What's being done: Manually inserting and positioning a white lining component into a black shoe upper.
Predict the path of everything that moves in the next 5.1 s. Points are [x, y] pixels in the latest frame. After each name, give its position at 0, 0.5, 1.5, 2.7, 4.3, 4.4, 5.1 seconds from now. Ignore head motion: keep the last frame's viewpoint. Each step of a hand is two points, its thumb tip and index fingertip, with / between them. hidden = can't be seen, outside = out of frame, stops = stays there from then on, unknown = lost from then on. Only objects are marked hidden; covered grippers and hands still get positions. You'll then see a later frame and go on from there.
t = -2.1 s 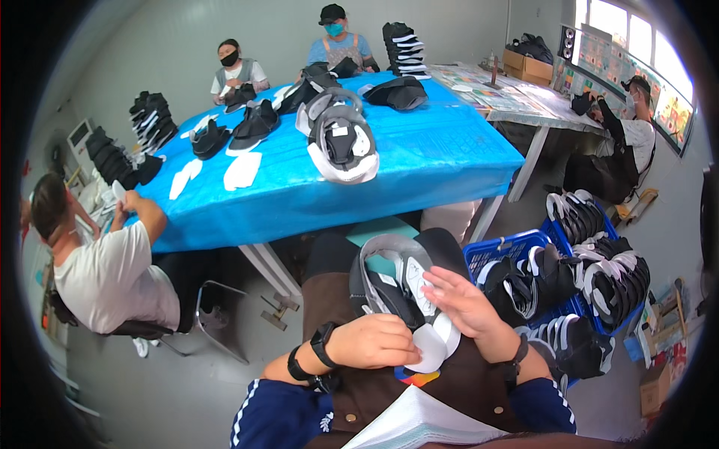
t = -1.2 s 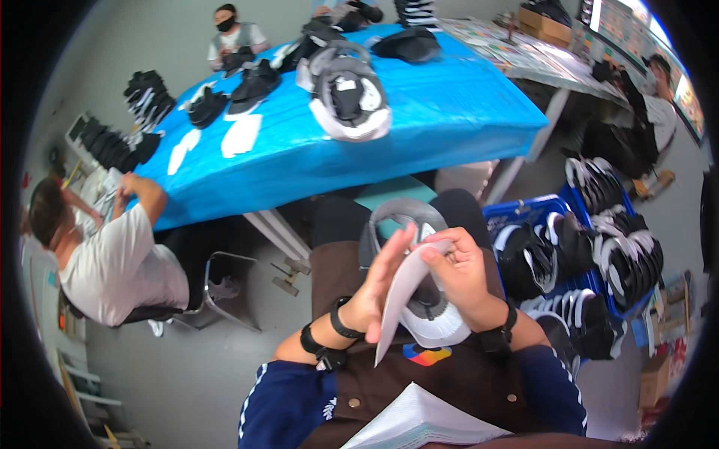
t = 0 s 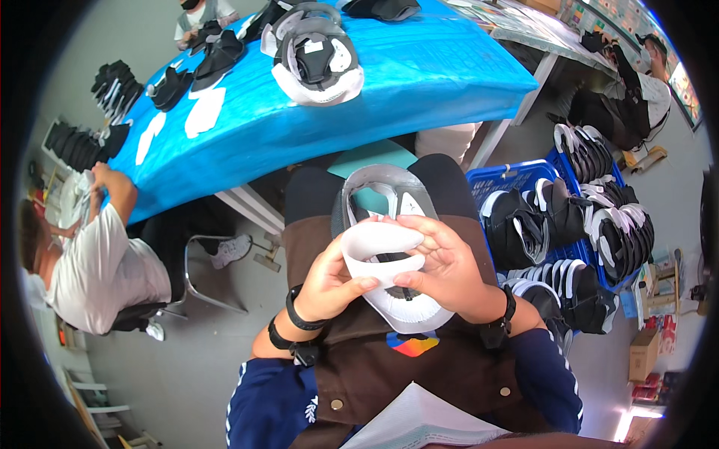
white curved lining insert: [371, 247] [371, 250] [373, 269] [466, 131] [388, 226] [389, 229] [393, 240]
black shoe upper with grey lining: [390, 216] [390, 216] [390, 216] [390, 216] [390, 216] [390, 216] [396, 291]
left hand: [377, 278]/[374, 219] [375, 269]/[371, 238] [378, 280]/[371, 260] [362, 236]/[317, 183] [357, 238]/[334, 212] [359, 238]/[341, 221] [365, 263]/[350, 262]
right hand: [398, 281]/[400, 210] [410, 257]/[401, 230] [417, 260]/[403, 249] [481, 173]/[480, 173] [443, 224]/[443, 225] [442, 226]/[443, 226] [432, 246]/[449, 245]

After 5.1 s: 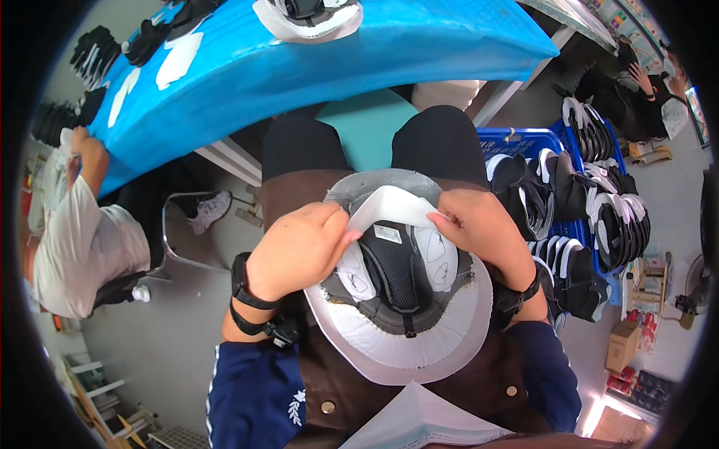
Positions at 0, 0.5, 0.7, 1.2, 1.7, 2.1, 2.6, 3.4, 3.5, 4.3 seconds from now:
white curved lining insert: [389, 204] [380, 196] [380, 203] [383, 194] [380, 199] [381, 193] [384, 187] [386, 189] [386, 189] [392, 208]
left hand: [354, 232]/[336, 230] [353, 220]/[337, 222] [350, 219]/[335, 224] [345, 212]/[330, 220] [345, 221]/[329, 228] [348, 213]/[331, 221] [351, 194]/[339, 196] [353, 208]/[340, 211] [354, 209]/[341, 211] [363, 240]/[353, 237]
right hand: [433, 214]/[453, 214] [417, 222]/[417, 219] [408, 215]/[420, 212] [414, 217]/[427, 213] [421, 218]/[428, 216] [418, 211]/[428, 214] [419, 204]/[428, 208] [420, 207]/[428, 209] [422, 209]/[428, 209] [423, 218]/[432, 217]

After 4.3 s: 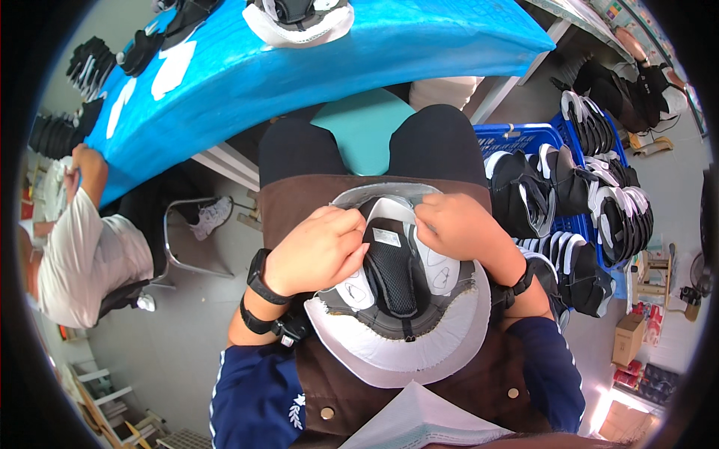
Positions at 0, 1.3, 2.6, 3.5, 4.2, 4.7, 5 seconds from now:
white curved lining insert: [390, 210] [381, 191] hidden hidden hidden hidden hidden
left hand: [362, 243]/[351, 240] [352, 220]/[344, 222] [357, 208]/[348, 179] [359, 204]/[357, 193] [363, 195]/[351, 191] [350, 203]/[351, 188] [350, 205]/[351, 191]
right hand: [422, 219]/[430, 217] [415, 217]/[420, 214] [398, 175]/[389, 169] [394, 179]/[392, 169] [386, 193]/[379, 165] [416, 195]/[404, 178] [414, 198]/[407, 186]

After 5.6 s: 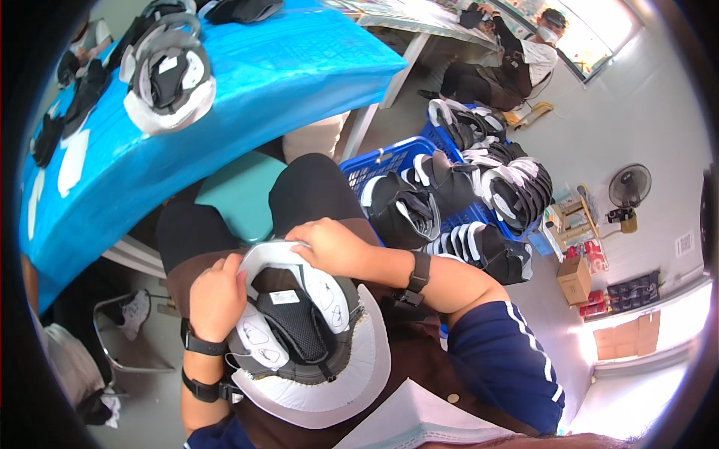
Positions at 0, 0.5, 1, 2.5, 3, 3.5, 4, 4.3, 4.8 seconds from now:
black shoe upper with grey lining: [303, 328] [302, 329] [304, 329] [309, 323] [310, 330] [304, 325] [304, 324] [306, 321] [272, 238]
left hand: [241, 273]/[238, 260] [272, 246]/[276, 235] [284, 248]/[285, 240] [254, 256]/[250, 247] [248, 272]/[238, 269] [251, 263]/[230, 224] [251, 273]/[237, 272] [246, 264]/[229, 271] [264, 271]/[248, 240]
right hand: [296, 246]/[293, 240] [302, 249]/[299, 242] [307, 252]/[302, 245] [289, 242]/[291, 233] [301, 250]/[306, 241] [303, 253]/[297, 211] [304, 253]/[313, 237] [310, 246]/[331, 240] [300, 265]/[301, 261]

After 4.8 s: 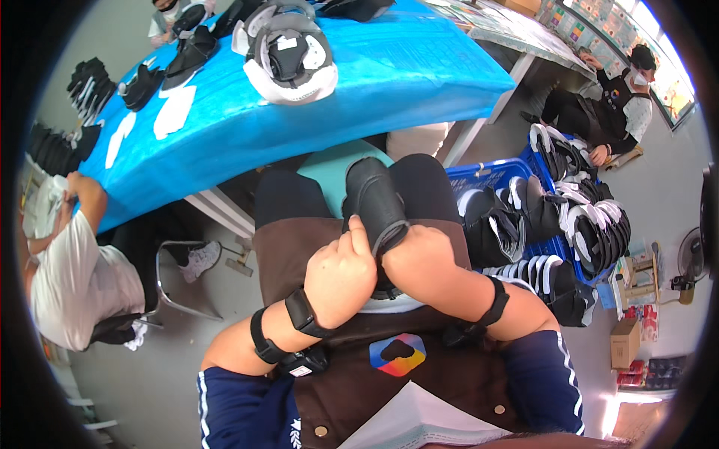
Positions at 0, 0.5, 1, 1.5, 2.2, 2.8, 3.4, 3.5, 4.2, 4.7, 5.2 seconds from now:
black shoe upper with grey lining: [376, 219] [366, 228] [367, 224] [380, 225] [356, 209] [344, 219] [439, 168] [500, 170] [594, 210] [554, 263] [512, 259]
left hand: [362, 246]/[355, 215] [315, 237]/[325, 190] [330, 240]/[338, 208] [328, 222]/[338, 183] [364, 264]/[384, 255] [311, 246]/[315, 207] [314, 242]/[319, 235] [315, 241]/[320, 236] [295, 211]/[300, 205] [284, 174]/[286, 169] [272, 177]/[273, 170]
right hand: [395, 250]/[397, 246] [409, 223]/[410, 199] [379, 241]/[378, 205] [413, 217]/[417, 178] [455, 205]/[405, 222] [408, 234]/[391, 230] [511, 213]/[500, 204] [572, 216]/[567, 204] [604, 249]/[605, 245] [586, 269]/[587, 262] [533, 241]/[531, 244]

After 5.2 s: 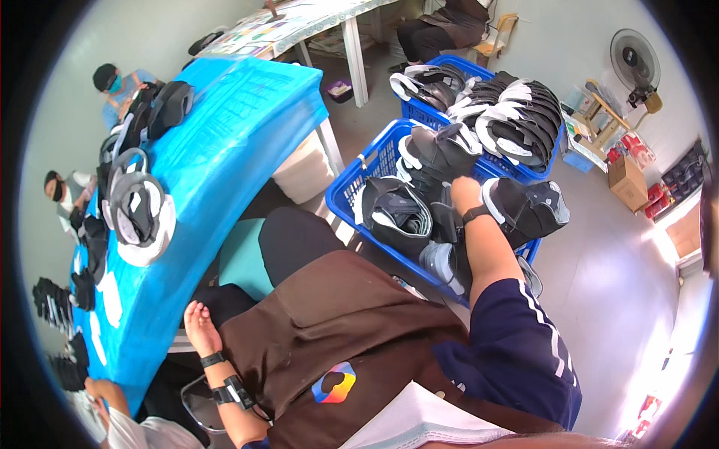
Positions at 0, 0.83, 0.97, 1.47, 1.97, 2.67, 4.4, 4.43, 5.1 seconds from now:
black shoe upper with white trim: [142, 218] [142, 218] [142, 218] [142, 218] [142, 218] [148, 221] [246, 334] [249, 332] [289, 288]
left hand: [195, 306]/[193, 299] [194, 307]/[193, 300] [195, 306]/[193, 299] [194, 307]/[192, 299] [171, 256]/[144, 244] [156, 260]/[144, 258] [220, 327]/[199, 294] [218, 327]/[205, 300] [254, 306]/[251, 280]
right hand: [456, 184]/[457, 187] [451, 221]/[455, 220] [454, 200]/[456, 200] [377, 219]/[372, 215] [315, 297]/[303, 292] [324, 291]/[313, 289] [266, 287]/[257, 273] [269, 287]/[261, 272] [313, 255]/[308, 243]

